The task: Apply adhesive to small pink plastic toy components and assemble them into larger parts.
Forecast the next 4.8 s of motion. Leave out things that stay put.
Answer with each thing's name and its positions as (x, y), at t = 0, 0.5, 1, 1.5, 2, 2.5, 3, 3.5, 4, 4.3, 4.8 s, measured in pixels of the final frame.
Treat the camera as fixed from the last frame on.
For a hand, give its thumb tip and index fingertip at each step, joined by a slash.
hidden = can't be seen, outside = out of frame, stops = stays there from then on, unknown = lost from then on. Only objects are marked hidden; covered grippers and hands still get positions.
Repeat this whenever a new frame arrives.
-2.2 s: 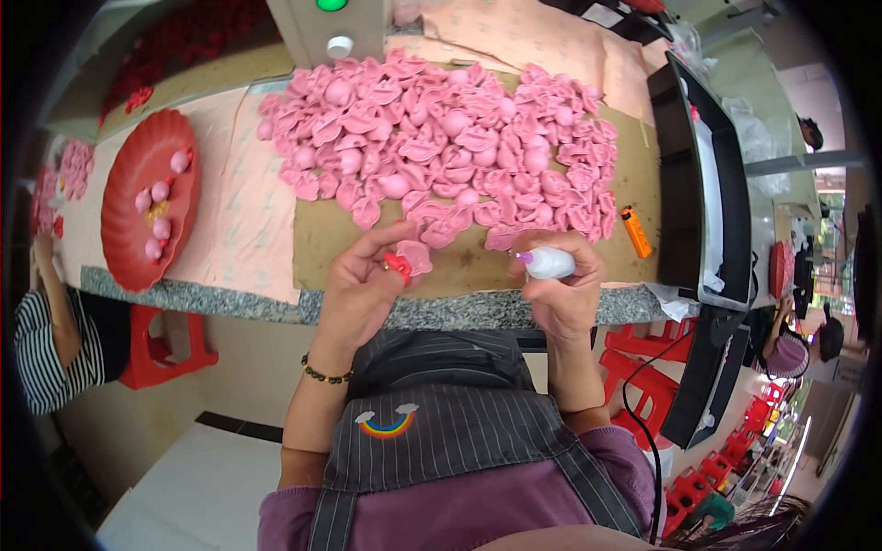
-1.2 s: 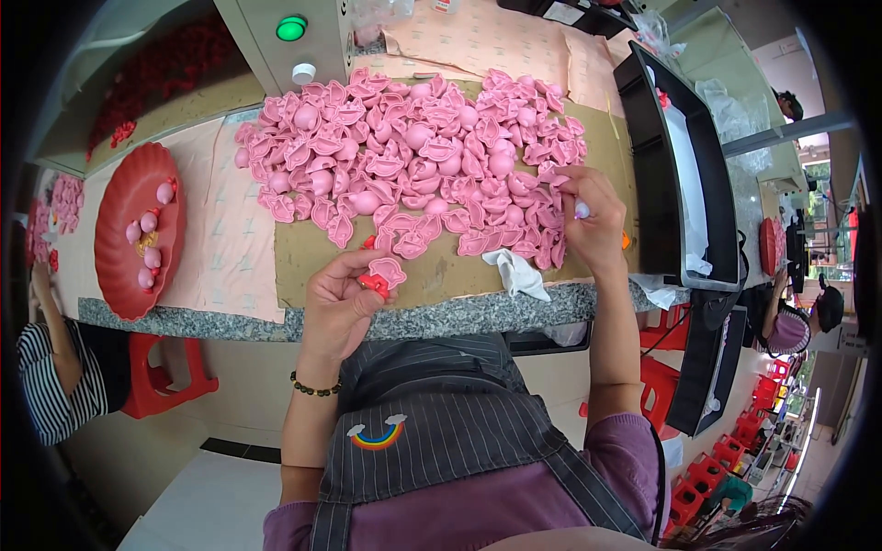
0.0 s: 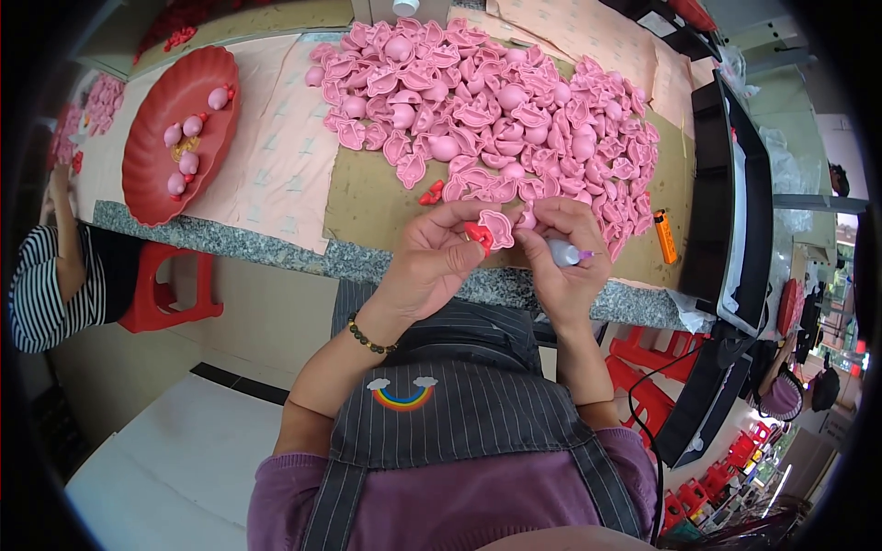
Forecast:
small glue bottle with purple nozzle: (565, 252) (571, 260) (543, 267) (541, 271) (539, 274) (535, 260) (535, 270) (535, 269) (542, 254) stops
pink toy body with red feet: (491, 231) (487, 224) (489, 231) (490, 231) (488, 232) (489, 243) (491, 249) (492, 249) (499, 234) stops
pink plastic half shell: (525, 218) (530, 221) (503, 227) (501, 231) (496, 230) hidden hidden hidden hidden hidden hidden
left hand: (474, 247)/(496, 203) (475, 237)/(490, 197) (478, 250)/(484, 207) (483, 249)/(490, 208) (482, 250)/(489, 210) (483, 257)/(490, 212) (487, 257)/(492, 227) (488, 257)/(491, 229) (492, 242)/(497, 216) stops
right hand: (523, 231)/(539, 213) (532, 236)/(547, 203) (513, 244)/(512, 220) (509, 244)/(513, 225) (504, 243)/(507, 223) (487, 253)/(499, 220) (485, 262)/(501, 226) (483, 265)/(503, 228) (494, 253)/(502, 217) (494, 254)/(507, 221) (494, 251)/(509, 216)

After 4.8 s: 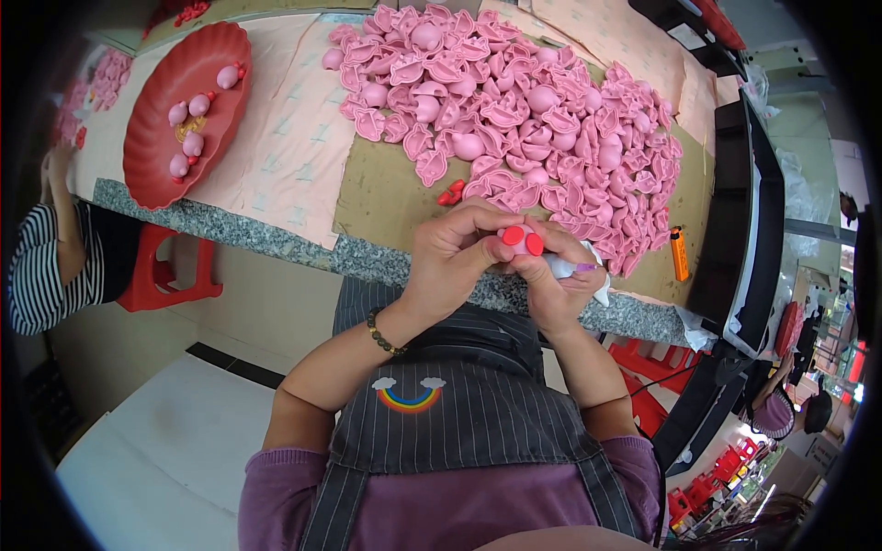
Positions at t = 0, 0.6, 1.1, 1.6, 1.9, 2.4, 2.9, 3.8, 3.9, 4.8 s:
small glue bottle with purple nozzle: (562, 266) (558, 246) (557, 253) (554, 254) (575, 280) (584, 250) (588, 243) (572, 249) (562, 244) (558, 282)
pink toy body with red feet: (520, 241) (508, 222) (511, 241) (505, 228) (480, 211) (493, 244) (496, 253) (541, 218) (529, 212) (517, 261)
crumpled white tissue: (599, 280) (599, 280) (599, 280) (599, 280) (584, 249) (523, 249) (532, 254) hidden hidden (598, 257)
left hand: (510, 245)/(518, 222) (499, 231)/(511, 189) (497, 247)/(506, 224) (509, 251)/(506, 206) (473, 224)/(492, 186) (485, 230)/(504, 203) (487, 251)/(510, 201) (541, 242)/(554, 210) (529, 237)/(544, 207) (506, 267)/(517, 242)
right hand: (512, 259)/(531, 223) (514, 247)/(535, 193) (508, 251)/(520, 229) (523, 250)/(525, 223) (586, 273)/(579, 245) (541, 236)/(543, 222) (535, 227)/(532, 217) (561, 261)/(579, 251) (549, 259)/(570, 247) (503, 286)/(524, 237)

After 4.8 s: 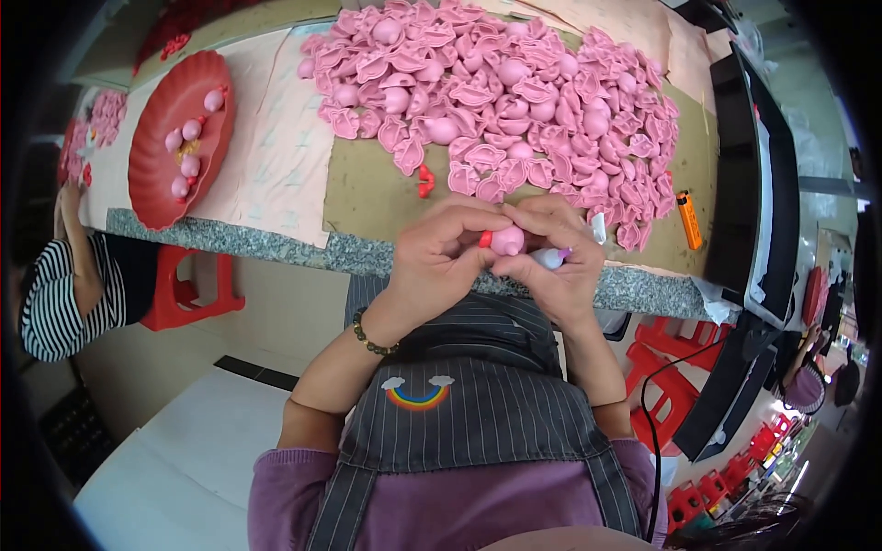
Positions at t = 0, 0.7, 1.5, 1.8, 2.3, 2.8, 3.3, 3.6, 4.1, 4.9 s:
small glue bottle with purple nozzle: (550, 258) (546, 260) (572, 263) (602, 278) (564, 216) (549, 209) (538, 211) (535, 247) (540, 217) (694, 271)
pink toy body with red feet: (504, 240) (504, 242) (484, 222) (479, 228) (479, 225) (473, 222) (469, 219) (461, 212) (482, 228) (471, 219)
crumpled white tissue: (598, 227) (598, 227) (579, 236) (558, 235) (521, 200) (507, 195) (494, 197) (511, 209) (488, 197) (514, 206)
left hand: (495, 248)/(502, 220) (493, 250)/(493, 229) (481, 229)/(490, 203) (472, 225)/(484, 210) (472, 219)/(491, 207) (477, 221)/(480, 186) (463, 214)/(472, 190) (443, 206)/(468, 183) (481, 233)/(486, 208) (464, 226)/(477, 201)
right hand: (493, 268)/(508, 214) (498, 253)/(508, 218) (567, 252)/(574, 228) (559, 251)/(566, 232) (532, 190)/(529, 184) (516, 182)/(521, 173) (488, 204)/(492, 194) (538, 196)/(525, 188) (496, 200)/(501, 194) (665, 230)/(668, 221)

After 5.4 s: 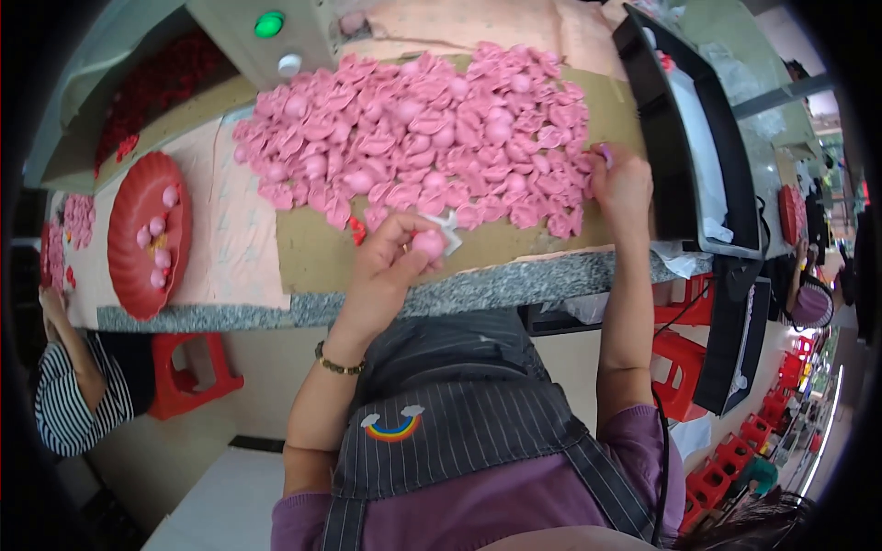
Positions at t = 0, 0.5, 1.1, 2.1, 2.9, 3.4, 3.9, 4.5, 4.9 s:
small glue bottle with purple nozzle: (606, 157) (622, 161) (479, 237) (472, 208) (365, 242) (379, 262) (440, 243) (470, 230) (440, 222)
pink toy body with red feet: (429, 244) (418, 241) (422, 241) (417, 244) hidden hidden (401, 241) stops
small metal blade with red grip: hidden hidden (419, 234) (424, 220) hidden hidden hidden (407, 221) hidden
left hand: (428, 246)/(433, 230) (407, 242)/(419, 222) (419, 239)/(424, 226) (415, 238)/(417, 232) (350, 243)/(359, 221) (344, 253)/(349, 231) (400, 235)/(401, 221) (395, 236)/(404, 220) (398, 229)/(403, 219)
right hand: (601, 158)/(605, 152) (604, 169)/(608, 164) (444, 234)/(437, 222) (437, 189)/(437, 189) (366, 246)/(375, 224) (375, 268)/(386, 250) (409, 221)/(408, 223) (425, 210)/(427, 214) (407, 207)/(409, 208)

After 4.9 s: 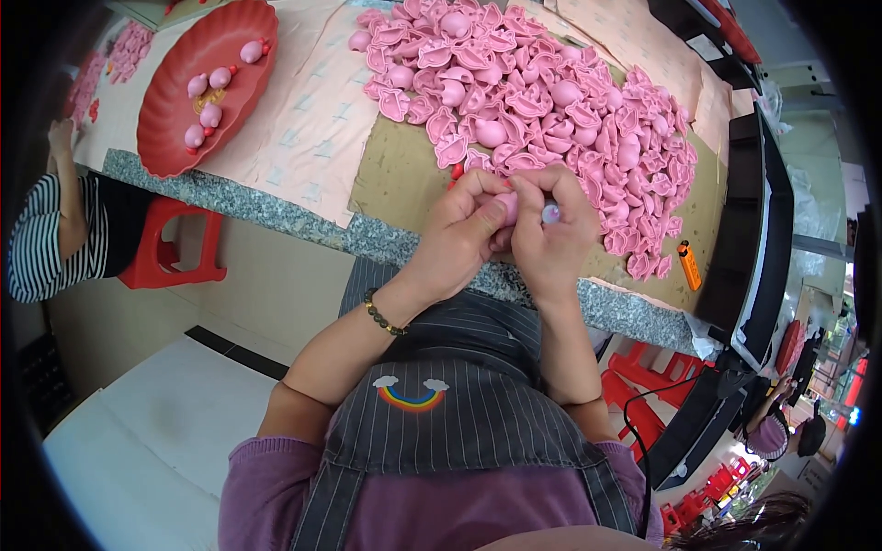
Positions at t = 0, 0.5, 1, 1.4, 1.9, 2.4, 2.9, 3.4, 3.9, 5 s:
small glue bottle with purple nozzle: (550, 214) (543, 220) (541, 251) (545, 232) (573, 233) (565, 243) (556, 226) (509, 289) (416, 268) (421, 256)
small metal blade with red grip: hidden hidden hidden hidden (528, 187) (533, 194) (530, 208) (528, 221) (525, 235) (525, 235)
left hand: (503, 200)/(509, 192) (506, 203)/(513, 195) (500, 200)/(510, 193) (503, 200)/(513, 189) (500, 199)/(507, 191) (493, 200)/(503, 186) (497, 191)/(506, 181) (158, 193)/(166, 201) (126, 162)/(123, 156) (120, 157)/(113, 143)
right hand: (525, 184)/(526, 185) (523, 183)/(524, 190) (520, 202)/(520, 209) (524, 193)/(524, 200) (546, 192)/(545, 194) (536, 204)/(540, 195) (542, 201)/(547, 191) (469, 255)/(463, 249) (387, 248)/(374, 244) (388, 240)/(380, 234)

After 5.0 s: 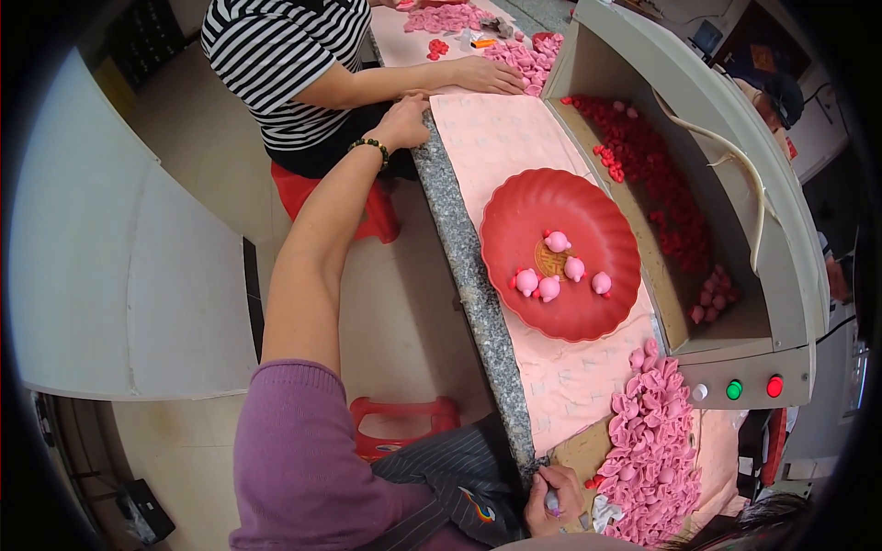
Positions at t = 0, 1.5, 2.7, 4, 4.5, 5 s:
small glue bottle with purple nozzle: (553, 501) (552, 501) (567, 512) (611, 541) (618, 528) (617, 530)
left hand: (419, 124)/(426, 104) (404, 159)/(438, 138) (518, 435)/(514, 431) (595, 503)/(608, 487) stops
right hand: (540, 475)/(544, 471) (539, 475)/(543, 471) (551, 487)/(557, 484) (619, 518)/(625, 518) (614, 508)/(617, 505) (613, 510)/(614, 511)

